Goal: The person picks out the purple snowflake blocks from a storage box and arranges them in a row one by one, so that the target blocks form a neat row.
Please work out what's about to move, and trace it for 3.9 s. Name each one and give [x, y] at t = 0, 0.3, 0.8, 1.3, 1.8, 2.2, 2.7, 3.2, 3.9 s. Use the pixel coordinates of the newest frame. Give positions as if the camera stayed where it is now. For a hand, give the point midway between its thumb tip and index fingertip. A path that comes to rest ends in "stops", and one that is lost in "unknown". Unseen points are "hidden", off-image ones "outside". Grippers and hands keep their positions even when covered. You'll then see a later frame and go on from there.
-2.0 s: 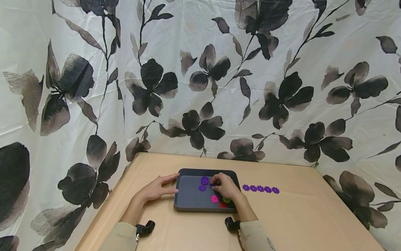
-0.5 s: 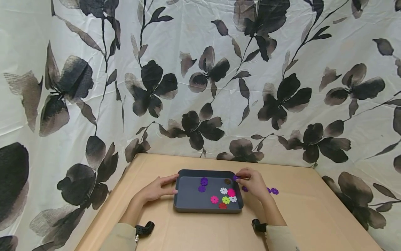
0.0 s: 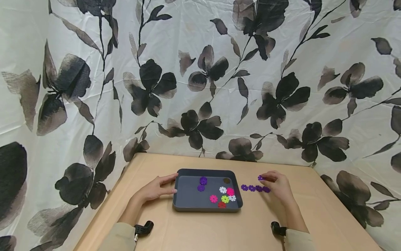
purple snowflake block: [261, 178] [269, 179] [278, 185] [281, 188] stops
right hand: [260, 180] [269, 181] [280, 187] [282, 190] [283, 190] [279, 181] [259, 172] [232, 168] [205, 176]

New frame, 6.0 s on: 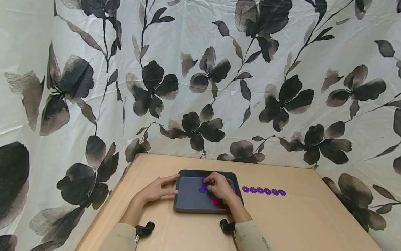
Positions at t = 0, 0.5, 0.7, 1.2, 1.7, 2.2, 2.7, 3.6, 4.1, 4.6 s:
purple snowflake block: [205, 185] [212, 182] [221, 179] [243, 177] [268, 176] [283, 182] [288, 188] [288, 192] stops
right hand: [205, 187] [212, 181] [220, 180] [244, 178] [269, 177] [286, 184] [291, 190] [292, 192] [284, 178] [247, 172]

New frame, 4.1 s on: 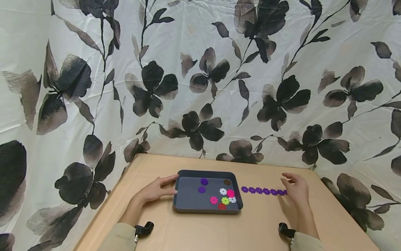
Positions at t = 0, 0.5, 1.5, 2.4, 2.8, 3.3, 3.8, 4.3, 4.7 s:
purple snowflake block: [202, 190] [202, 190] [202, 190] [201, 189] [201, 190] [201, 190] [206, 185] [223, 176] [236, 175]
right hand: [283, 178] [247, 172] [208, 174] [198, 189] [199, 192] [198, 193] [204, 187] [221, 178] [236, 177]

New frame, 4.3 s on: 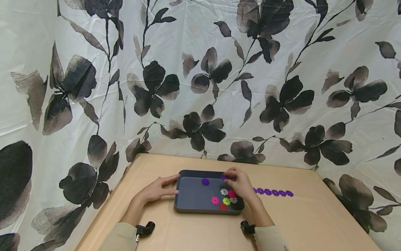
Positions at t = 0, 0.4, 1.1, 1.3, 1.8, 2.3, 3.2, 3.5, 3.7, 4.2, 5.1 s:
purple snowflake block: [224, 177] [238, 177] [268, 175] [279, 178] [292, 184] [296, 191] [299, 199] stops
right hand: [223, 179] [237, 178] [270, 176] [280, 179] [293, 187] [299, 192] [302, 199] [303, 197] [299, 187] [256, 173] [214, 174]

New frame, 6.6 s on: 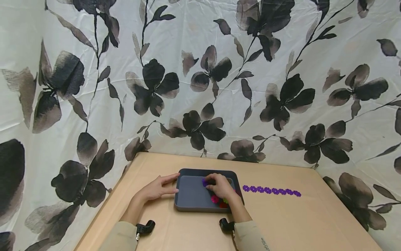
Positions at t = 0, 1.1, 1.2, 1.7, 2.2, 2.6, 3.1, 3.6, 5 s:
purple snowflake block: [205, 181] [204, 184] [204, 184] [204, 184] [207, 185] [212, 181] [225, 177] [246, 177] [303, 191]
right hand: [204, 184] [203, 191] [203, 191] [202, 190] [206, 188] [212, 182] [225, 178] [246, 178] [306, 193]

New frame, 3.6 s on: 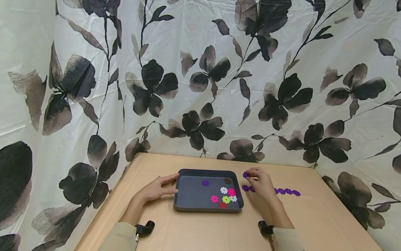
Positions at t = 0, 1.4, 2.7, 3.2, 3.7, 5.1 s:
purple snowflake block: [246, 175] [302, 188] [304, 194] stops
right hand: [246, 176] [305, 190] [308, 195] [305, 186] [266, 172] [202, 185]

